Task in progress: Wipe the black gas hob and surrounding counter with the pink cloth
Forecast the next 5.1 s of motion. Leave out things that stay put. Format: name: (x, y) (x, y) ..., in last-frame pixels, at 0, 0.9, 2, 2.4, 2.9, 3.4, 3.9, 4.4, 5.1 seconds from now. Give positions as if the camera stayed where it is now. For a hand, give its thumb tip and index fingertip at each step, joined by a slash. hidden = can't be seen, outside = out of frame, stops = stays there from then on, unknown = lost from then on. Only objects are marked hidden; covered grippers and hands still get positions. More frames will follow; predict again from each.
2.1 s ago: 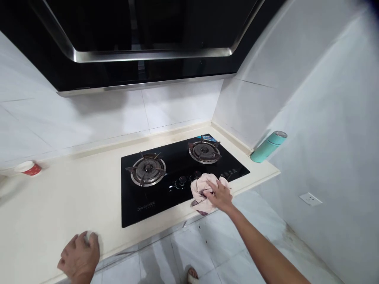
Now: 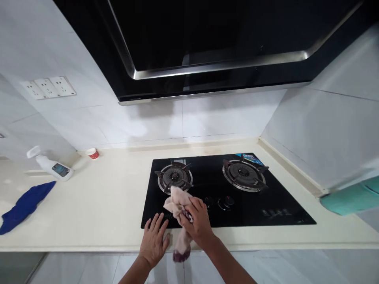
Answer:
pink cloth: (179, 213) (181, 215) (154, 220) (154, 189) (149, 177) (165, 160) (155, 170) (146, 184) (164, 212)
left hand: (166, 234)/(169, 221) (193, 231)/(192, 206) (156, 235)/(159, 221) (154, 186)/(156, 179) (149, 170)/(151, 165) (172, 160)/(174, 153) (159, 170)/(162, 166) (154, 183)/(154, 174) (175, 227)/(177, 213)
right hand: (182, 215)/(182, 212) (201, 211)/(199, 207) (192, 218)/(191, 210) stops

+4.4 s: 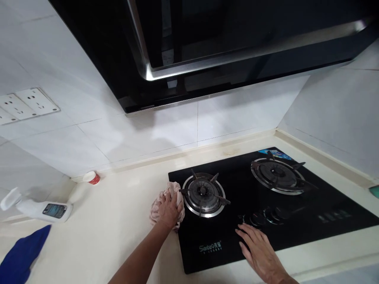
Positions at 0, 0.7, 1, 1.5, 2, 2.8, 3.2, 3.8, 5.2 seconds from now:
pink cloth: (168, 205) (201, 238) (217, 239) (216, 239) (208, 238) (243, 217) (238, 190) (236, 179) (242, 196)
left hand: (180, 204)/(177, 192) (228, 263)/(223, 240) (241, 255)/(238, 225) (182, 247)/(181, 234) stops
right hand: (241, 242)/(235, 231) (243, 240)/(235, 230) (248, 243)/(238, 229) (250, 237)/(244, 225) (199, 234)/(209, 216) (247, 207)/(244, 200) (231, 186)/(231, 179) (226, 162)/(223, 158) (239, 212)/(228, 203)

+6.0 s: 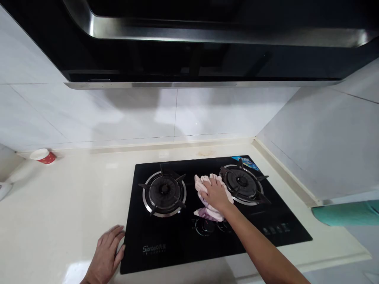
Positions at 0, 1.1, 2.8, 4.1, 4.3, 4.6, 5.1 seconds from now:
pink cloth: (211, 196) (197, 207) hidden (245, 219) (243, 229) (242, 217) (242, 234)
right hand: (202, 191)/(202, 181) (197, 221)/(190, 220) unknown

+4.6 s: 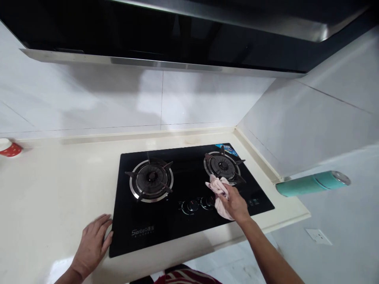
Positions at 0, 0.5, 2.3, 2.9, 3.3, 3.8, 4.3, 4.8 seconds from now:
pink cloth: (222, 197) (222, 211) hidden (237, 208) (237, 207) (235, 206) (235, 208) (231, 209)
left hand: (112, 232)/(113, 223) (112, 232)/(114, 223) (112, 233)/(114, 223) (112, 233)/(114, 223) (112, 233)/(114, 223) (112, 233)/(113, 222) (172, 226)/(174, 213) (174, 228)/(173, 212)
right hand: (221, 195)/(222, 186) (221, 208)/(219, 198) unknown

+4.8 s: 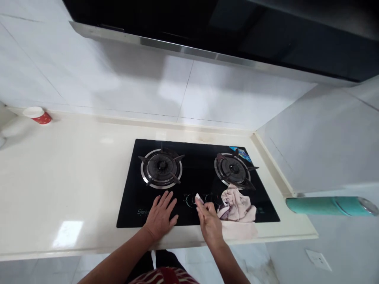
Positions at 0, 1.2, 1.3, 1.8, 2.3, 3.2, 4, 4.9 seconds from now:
pink cloth: (236, 209) (235, 212) (237, 214) (226, 212) (209, 253) (191, 222) (246, 228) (234, 210)
left hand: (177, 214)/(178, 200) (177, 213)/(178, 200) (177, 213)/(177, 200) (175, 212)/(177, 200) (175, 211)/(177, 199) (174, 211)/(175, 198) (142, 208)/(144, 201) (142, 209)/(144, 202)
right hand: (200, 207)/(197, 197) (194, 210)/(198, 197) (197, 208)/(200, 197) (207, 214)/(221, 202) (217, 266)/(210, 251) (181, 230)/(179, 211) (246, 224)/(245, 209) (231, 204)/(227, 194)

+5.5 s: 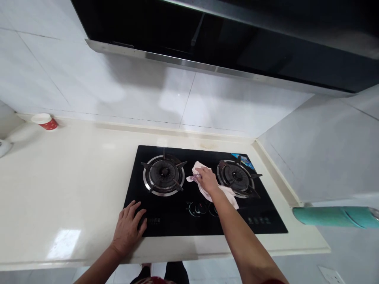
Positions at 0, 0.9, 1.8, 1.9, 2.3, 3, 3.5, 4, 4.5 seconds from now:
pink cloth: (208, 183) (174, 209) (152, 231) (149, 234) (206, 236) (232, 223) (220, 198) (219, 198) (216, 190)
right hand: (198, 177)/(196, 170) (149, 232)/(143, 220) (142, 243)/(151, 208) (147, 242)/(151, 216) (212, 240)/(216, 225) (232, 217)/(233, 211) (209, 196)/(206, 188) (209, 197)/(201, 193) (208, 180)/(203, 175)

